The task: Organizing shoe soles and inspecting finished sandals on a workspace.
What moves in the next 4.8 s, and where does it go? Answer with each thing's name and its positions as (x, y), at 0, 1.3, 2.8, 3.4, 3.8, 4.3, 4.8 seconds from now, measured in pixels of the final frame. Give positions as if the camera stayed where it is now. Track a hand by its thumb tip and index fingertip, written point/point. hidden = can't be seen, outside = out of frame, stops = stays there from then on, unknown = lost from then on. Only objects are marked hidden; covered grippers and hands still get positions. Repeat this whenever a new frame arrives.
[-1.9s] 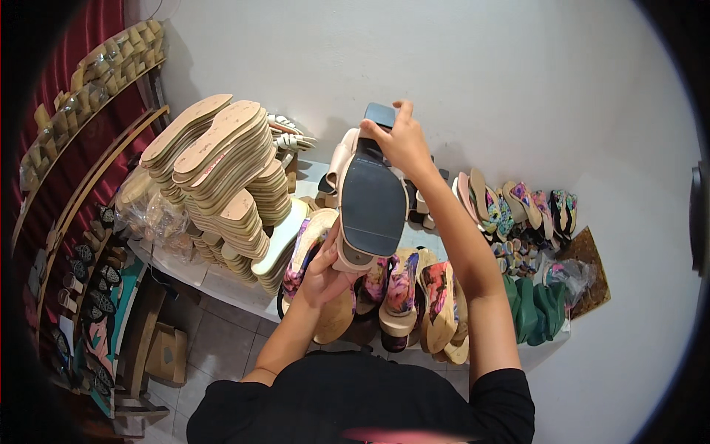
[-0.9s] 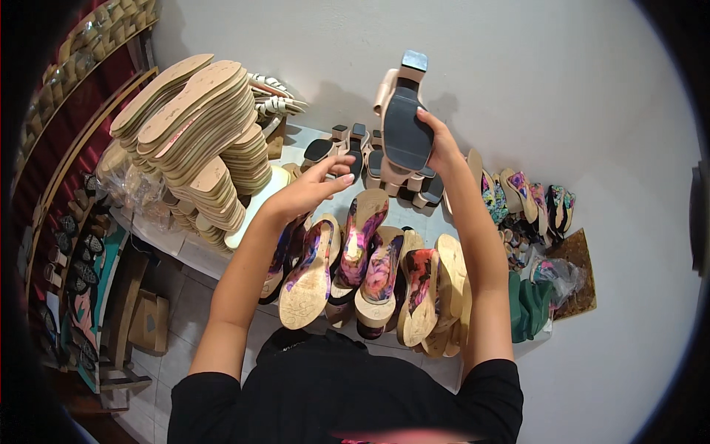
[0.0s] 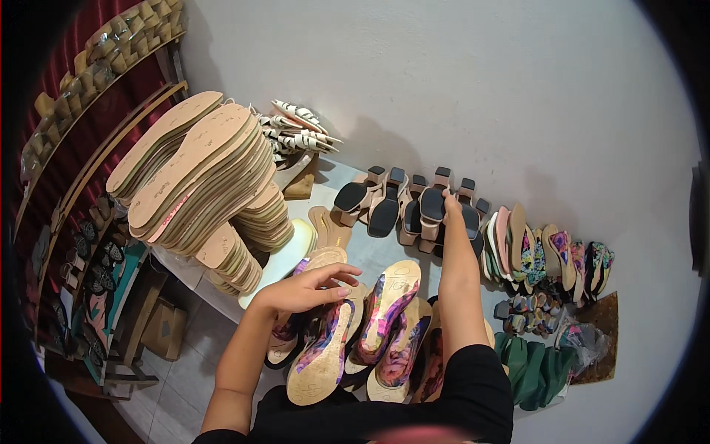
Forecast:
pair of beige block-heel sandals: (434, 205) (427, 203) hidden hidden (287, 126) stops
white strappy flat sandal: hidden hidden (170, 135) (261, 137) (266, 134) (248, 130) (235, 141)
white strappy flat sandal: hidden hidden hidden (247, 147) (247, 147) (271, 165) (268, 165)
left hand: (346, 293)/(359, 274) (238, 314)/(260, 292) (151, 118)/(158, 111) (231, 162)/(248, 147) (242, 142)/(253, 139) (229, 122)/(235, 117) (213, 138)/(220, 132)
right hand: (440, 187)/(445, 198) (415, 223)/(438, 201) (151, 180)/(159, 165) (204, 116)/(220, 118) (253, 125)/(266, 132) (277, 164)/(281, 173) (269, 160)/(282, 166)

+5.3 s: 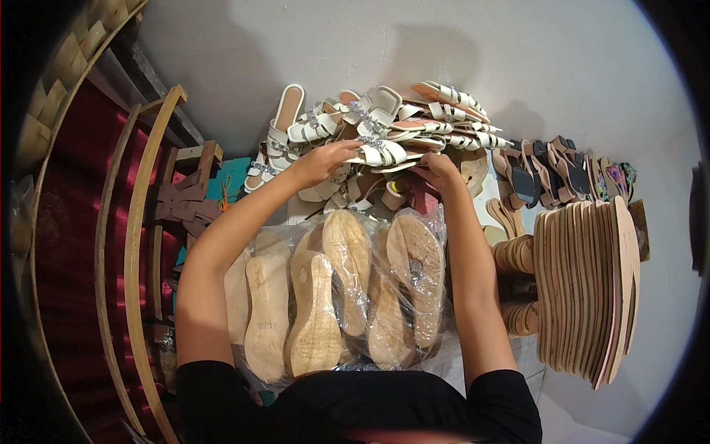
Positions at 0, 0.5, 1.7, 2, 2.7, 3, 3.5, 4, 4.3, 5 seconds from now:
white strappy flat sandal: (380, 153) (375, 155) (369, 154) (358, 158) (397, 163) (412, 166) (416, 155) hidden hidden hidden
white strappy flat sandal: (395, 168) (389, 166) (369, 171) (362, 170) hidden hidden hidden hidden hidden hidden
pink flat sandal with dark strap: (424, 196) (424, 196) (424, 196) (424, 196) (424, 196) (424, 196) (425, 192) (465, 173) (472, 140) (493, 160)
white sandal with jeweled straps: hidden hidden hidden (349, 196) (367, 171) (379, 198) stops
left hand: (342, 164)/(359, 155) (327, 160)/(350, 147) (351, 172)/(350, 150) (319, 171)/(338, 145) (359, 189)/(360, 137) (383, 192)/(397, 158) (391, 196)/(415, 163) (403, 176)/(407, 152) (407, 174)/(408, 160) (358, 154)/(344, 140)
right hand: (420, 159)/(415, 154) (418, 163)/(413, 161) (396, 166)/(392, 168) (408, 151)/(406, 158) (381, 166)/(382, 163) (437, 151)/(438, 155) (412, 182)/(421, 181) (471, 153)/(476, 153) (492, 138)/(505, 134) (496, 152)/(511, 149)

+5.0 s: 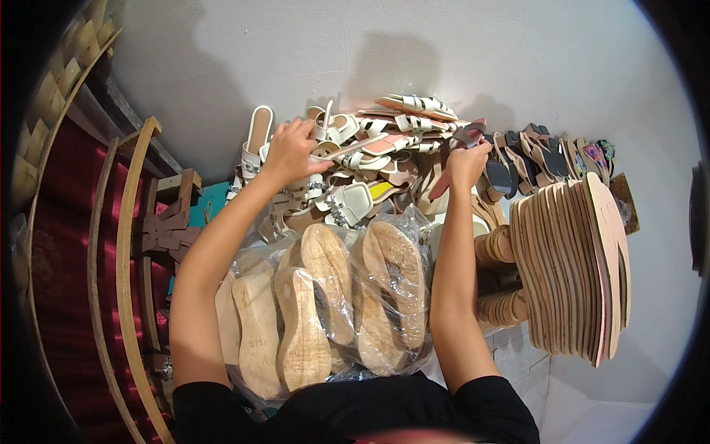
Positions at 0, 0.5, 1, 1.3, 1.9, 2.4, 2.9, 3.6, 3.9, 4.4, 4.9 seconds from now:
pink flat sandal with dark strap: (459, 155) (453, 152) (470, 152) (471, 154) (471, 161) (470, 160) (441, 162) (419, 168) (425, 163) (414, 123) (399, 117)
white sandal with jeweled straps: (344, 206) (320, 180) (347, 182) (347, 182) (347, 182) hidden hidden hidden hidden hidden hidden
pair of beige block-heel sandals: hidden hidden hidden hidden hidden hidden (391, 193) (380, 177) (367, 155) (349, 132) (337, 140)
left hand: (328, 167)/(313, 155) (372, 187)/(364, 176) (396, 203)/(396, 186) (406, 226)/(411, 194) (403, 206)/(404, 194) (386, 206)/(406, 186) (389, 194)/(397, 169) (378, 166)/(384, 146) (357, 141)/(357, 126) (318, 109)/(322, 112) (312, 121)/(315, 133)
right hand: (465, 148)/(479, 142) (465, 154)/(466, 146) (470, 159)/(482, 159) (473, 166)/(483, 164) (480, 164)/(488, 172) (474, 161)/(482, 166) (446, 162)/(438, 154) (433, 162)/(424, 155) (435, 159)/(426, 156) (417, 119)/(404, 116) (405, 111)/(392, 111)

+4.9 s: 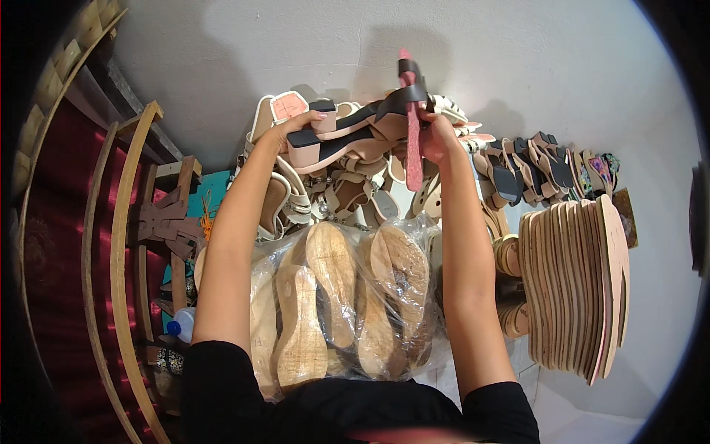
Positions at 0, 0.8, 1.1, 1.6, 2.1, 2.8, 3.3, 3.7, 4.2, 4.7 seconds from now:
pink flat sandal with dark strap: (412, 118) (394, 114) (418, 114) (360, 111) stops
pair of beige block-heel sandals: (346, 137) (330, 144) (306, 126) (292, 95) (294, 83) (286, 61) (280, 32) (312, 11) (604, 403) (633, 400)
single beige block-heel sandal: (384, 205) (384, 205) (384, 205) (384, 205) (390, 212) (390, 175) (463, 97) (651, 205) hidden hidden
left hand: (322, 115)/(323, 128) (301, 141)/(305, 130) (271, 133)/(273, 119) (254, 118)/(262, 117) (256, 111)/(270, 110) (245, 95)/(266, 81) (228, 68)/(253, 49) (239, 31)/(287, 5) unknown
right hand: (419, 112)/(405, 110) (406, 105)/(392, 105) (432, 102)/(426, 98) (379, 189)/(393, 184) (383, 222)/(391, 218) (390, 160)/(409, 154) (464, 92)/(492, 92) (639, 260)/(663, 228) unknown

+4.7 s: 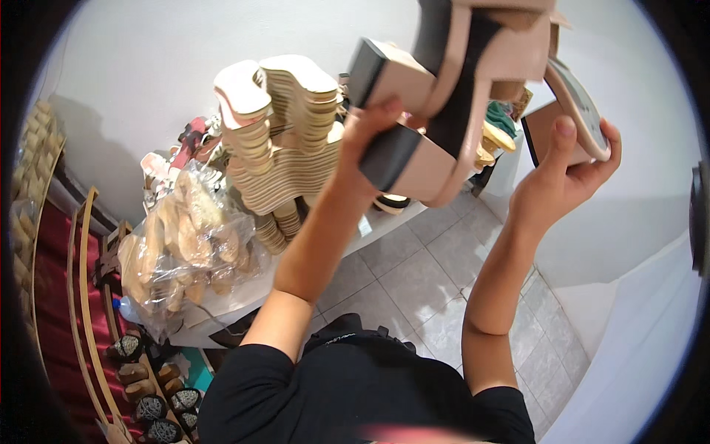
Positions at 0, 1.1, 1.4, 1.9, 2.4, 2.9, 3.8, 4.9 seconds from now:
pair of beige block-heel sandals: (449, 94) (461, 75) (434, 67) (388, 72) (382, 85) (380, 87) (412, 52) (405, 64)
single beige block-heel sandal: (568, 105) (497, 73) (474, 52) (432, 65) (391, 70) (380, 79) (392, 71) (392, 71)
left hand: (383, 109)/(398, 90) (462, 122)/(449, 106) (446, 101)/(424, 90) (404, 106)/(387, 100) (403, 112)/(378, 109) (399, 110)/(376, 109) (423, 77)/(398, 68) (390, 96)/(390, 90)
right hand: (569, 113)/(601, 117) (493, 88)/(506, 90) (480, 69)/(491, 62) (439, 61)/(433, 61) (401, 88)/(393, 85) (392, 101)/(382, 88) (438, 57)/(401, 63) (445, 38)/(443, 27)

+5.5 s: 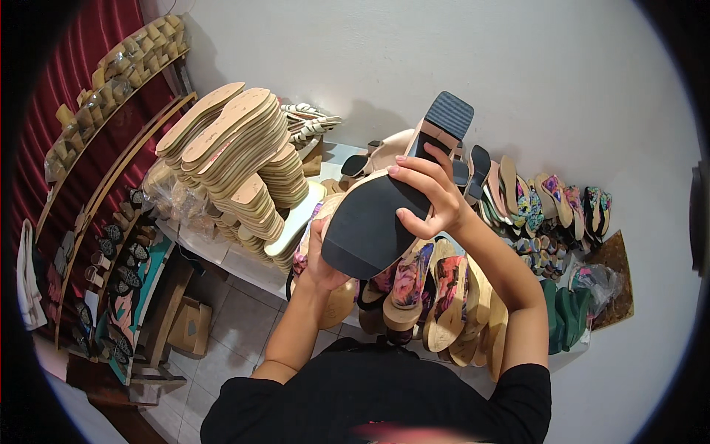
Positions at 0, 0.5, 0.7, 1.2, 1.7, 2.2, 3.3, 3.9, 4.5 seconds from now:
pair of beige block-heel sandals: (394, 194) (390, 197) (389, 201) (400, 193) (369, 187) (350, 148) (411, 165) (402, 156) (401, 155)
left hand: (313, 211)/(365, 203) (334, 217)/(373, 231) (328, 219)/(375, 232) (329, 219)/(377, 234) (317, 218)/(370, 226) (303, 174)/(341, 183) (257, 220)/(277, 218) (252, 233)/(272, 231) (236, 251)/(256, 244)
right hand: (400, 203)/(402, 209) (412, 204)/(401, 191) (420, 234)/(394, 178) (425, 223)/(388, 159) (395, 208)/(409, 128) (377, 120)/(356, 130) (406, 152)/(405, 159) (391, 156)/(400, 148) (386, 161)/(393, 154)

